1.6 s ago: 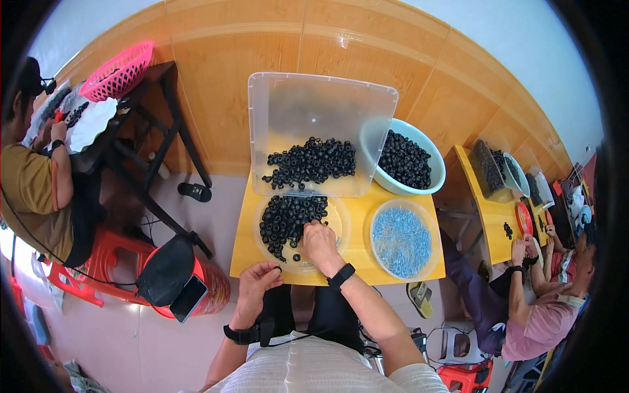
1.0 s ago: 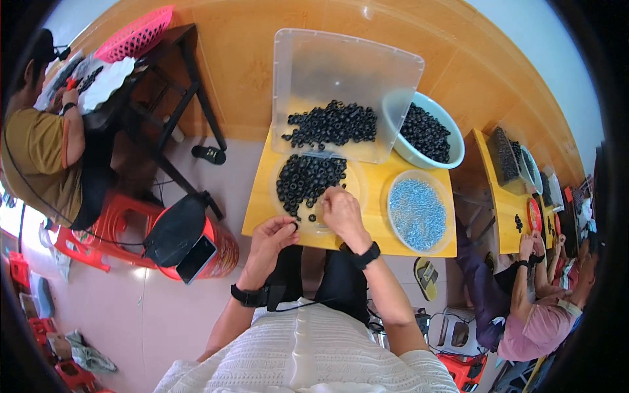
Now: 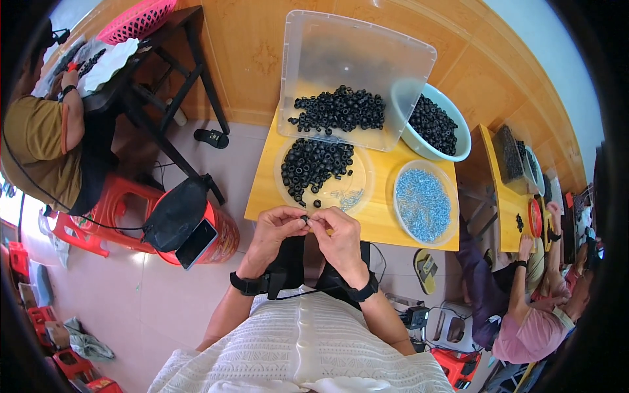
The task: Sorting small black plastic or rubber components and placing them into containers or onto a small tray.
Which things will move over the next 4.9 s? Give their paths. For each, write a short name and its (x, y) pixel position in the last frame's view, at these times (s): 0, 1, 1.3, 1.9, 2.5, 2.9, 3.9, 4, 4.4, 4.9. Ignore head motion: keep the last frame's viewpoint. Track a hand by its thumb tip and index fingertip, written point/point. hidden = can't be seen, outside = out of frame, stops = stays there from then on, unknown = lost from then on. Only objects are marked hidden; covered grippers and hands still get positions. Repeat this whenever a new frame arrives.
black plastic ring: (305, 219) (276, 208) (276, 207) (322, 203) (322, 199) (325, 202) stops
small black plastic cap: hidden hidden (307, 197) (327, 202) (339, 192) (339, 199) (333, 207) (333, 205) hidden hidden
left hand: (300, 220)/(304, 212) (269, 209)/(272, 201) (271, 209)/(273, 201) (315, 203)/(318, 196) (316, 199)/(319, 190) (318, 203)/(321, 193) (329, 212)/(326, 200) (330, 211)/(326, 199) stops
right hand: (314, 221)/(314, 216) (313, 207)/(304, 203) (314, 201)/(310, 196) (333, 203)/(326, 196) (342, 196)/(337, 186) (343, 202)/(339, 191) (340, 206)/(339, 199) (340, 206)/(341, 201) (336, 208)/(338, 206) (330, 212)/(335, 204)

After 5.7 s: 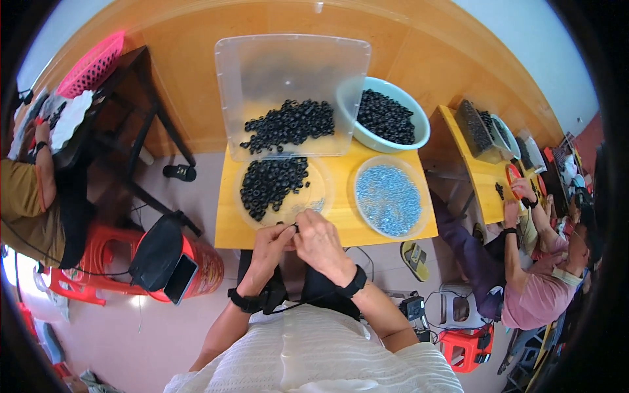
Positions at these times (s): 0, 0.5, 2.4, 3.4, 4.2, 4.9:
black plastic ring: (280, 223) (280, 223) (277, 223) (266, 226) stops
left hand: (292, 228)/(298, 235) (294, 230)/(303, 234) (262, 226)/(266, 222) stops
right hand: (300, 231)/(302, 225) (303, 234)/(304, 229) (283, 224)/(280, 220) (308, 203)/(305, 199) (314, 201)/(306, 196) (308, 206)/(305, 204)

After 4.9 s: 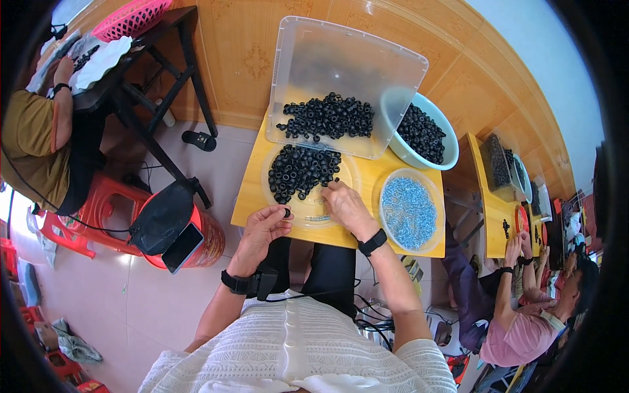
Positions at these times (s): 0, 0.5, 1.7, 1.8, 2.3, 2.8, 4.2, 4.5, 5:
small black plastic cap: hidden hidden hidden hidden hidden hidden (312, 203) (295, 214) (297, 222)
left hand: (281, 210)/(287, 209) (281, 211)/(288, 209) (287, 215)/(289, 208) (287, 215)/(288, 208) (291, 221)/(293, 213) (283, 216)/(285, 209) (286, 216)/(288, 206) (287, 218)/(287, 208) (296, 226)/(293, 215)
right hand: (331, 201)/(328, 199) (320, 201)/(321, 198) (305, 215)/(300, 209) (305, 216)/(300, 210) (304, 218)/(302, 213) (351, 182)/(347, 179) (316, 204)/(311, 197) (303, 213)/(297, 208) (305, 217)/(302, 214)

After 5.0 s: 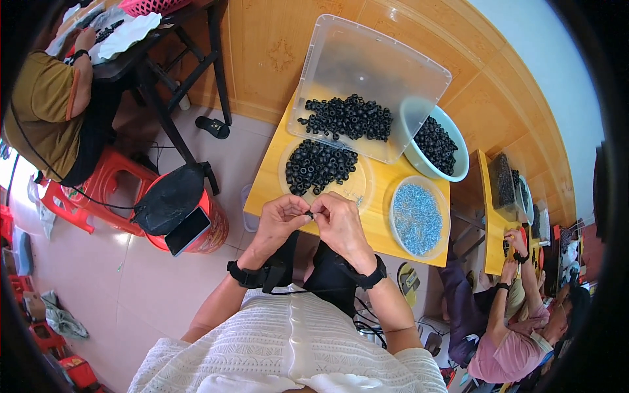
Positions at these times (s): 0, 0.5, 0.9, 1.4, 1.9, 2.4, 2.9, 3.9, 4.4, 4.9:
black plastic ring: (309, 214) (309, 209) (310, 201) (308, 203) (313, 210) (321, 215) hidden hidden hidden hidden
black plastic ring: hidden hidden hidden hidden hidden hidden hidden (316, 194) (310, 213) (300, 209)
left hand: (309, 220)/(308, 208) (310, 214)/(308, 203) (308, 205)/(304, 195) (307, 207)/(301, 197) (307, 209)/(315, 216) (314, 210)/(321, 220) (300, 199)/(305, 197) (303, 205)/(309, 201) (308, 217)/(311, 210) (298, 212)/(299, 207)
right hand: (319, 212)/(317, 208) (321, 208)/(321, 210) (312, 211)/(315, 201) (311, 211)/(315, 201) (318, 214)/(322, 203) (326, 218)/(330, 217) (425, 160)/(429, 150) (319, 197)/(318, 188) (317, 214)/(316, 212) (333, 192)/(333, 187)

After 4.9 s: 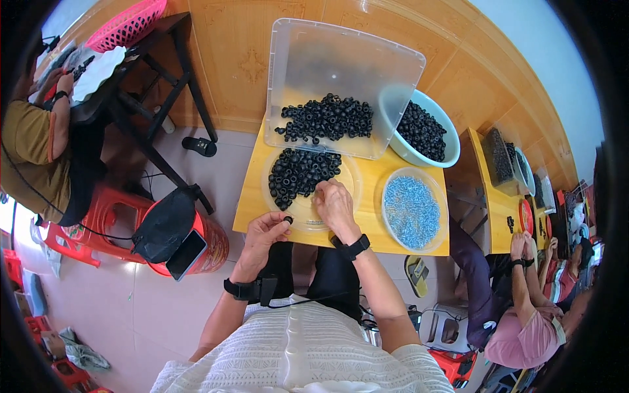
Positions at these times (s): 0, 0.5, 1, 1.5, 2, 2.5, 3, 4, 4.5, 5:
black plastic ring: (288, 220) (288, 219) (289, 219) (289, 218) (291, 217) (293, 224) (300, 227) (288, 220) stops
left hand: (286, 223)/(287, 218) (286, 222)/(287, 217) (287, 223)/(288, 218) (288, 221)/(290, 215) (289, 222)/(290, 214) (290, 227)/(292, 219) (298, 231)/(299, 222) (284, 223)/(287, 214) stops
right hand: (321, 197)/(320, 192) (320, 195)/(319, 192) (317, 195)/(317, 191) (315, 195)/(314, 193) (306, 216)/(302, 212) (305, 227)/(302, 221) (308, 228)/(308, 223) (329, 192)/(327, 188) (321, 192)/(321, 188) (326, 195)/(323, 189)

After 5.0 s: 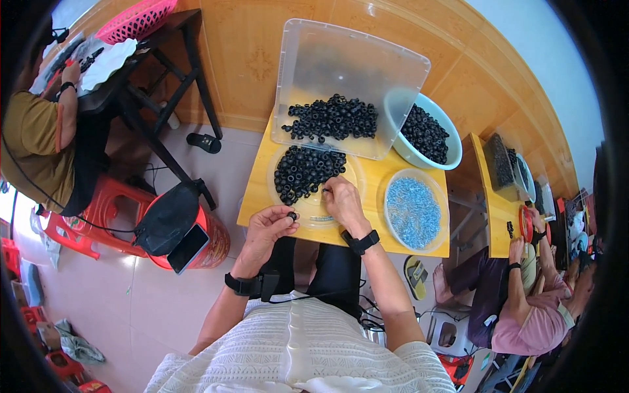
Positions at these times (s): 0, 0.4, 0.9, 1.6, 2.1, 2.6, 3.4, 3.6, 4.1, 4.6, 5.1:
black plastic ring: (292, 215) (293, 215) (294, 214) (298, 219) (303, 220) (303, 213) (305, 215) (305, 217) (304, 213) (302, 207) (311, 213)
small black plastic cap: hidden (326, 186) (312, 207) (300, 220) (305, 220) hidden hidden hidden hidden hidden hidden
left hand: (288, 219)/(290, 210) (289, 218)/(292, 208) (291, 218)/(293, 207) (296, 224)/(297, 212) (302, 223)/(302, 215) (302, 217)/(301, 208) (300, 219)/(301, 209) (302, 220)/(302, 212) (303, 218)/(302, 209) (300, 210)/(298, 203) (305, 213)/(312, 222)
right hand: (329, 194)/(327, 188) (328, 191)/(328, 188) (318, 207)/(313, 202) (307, 219)/(302, 214) (314, 217)/(312, 216) (313, 214)/(310, 209) (315, 213)/(313, 211) (316, 217)/(314, 215) (317, 212)/(314, 209) (305, 216)/(307, 206) (316, 219)/(316, 209)

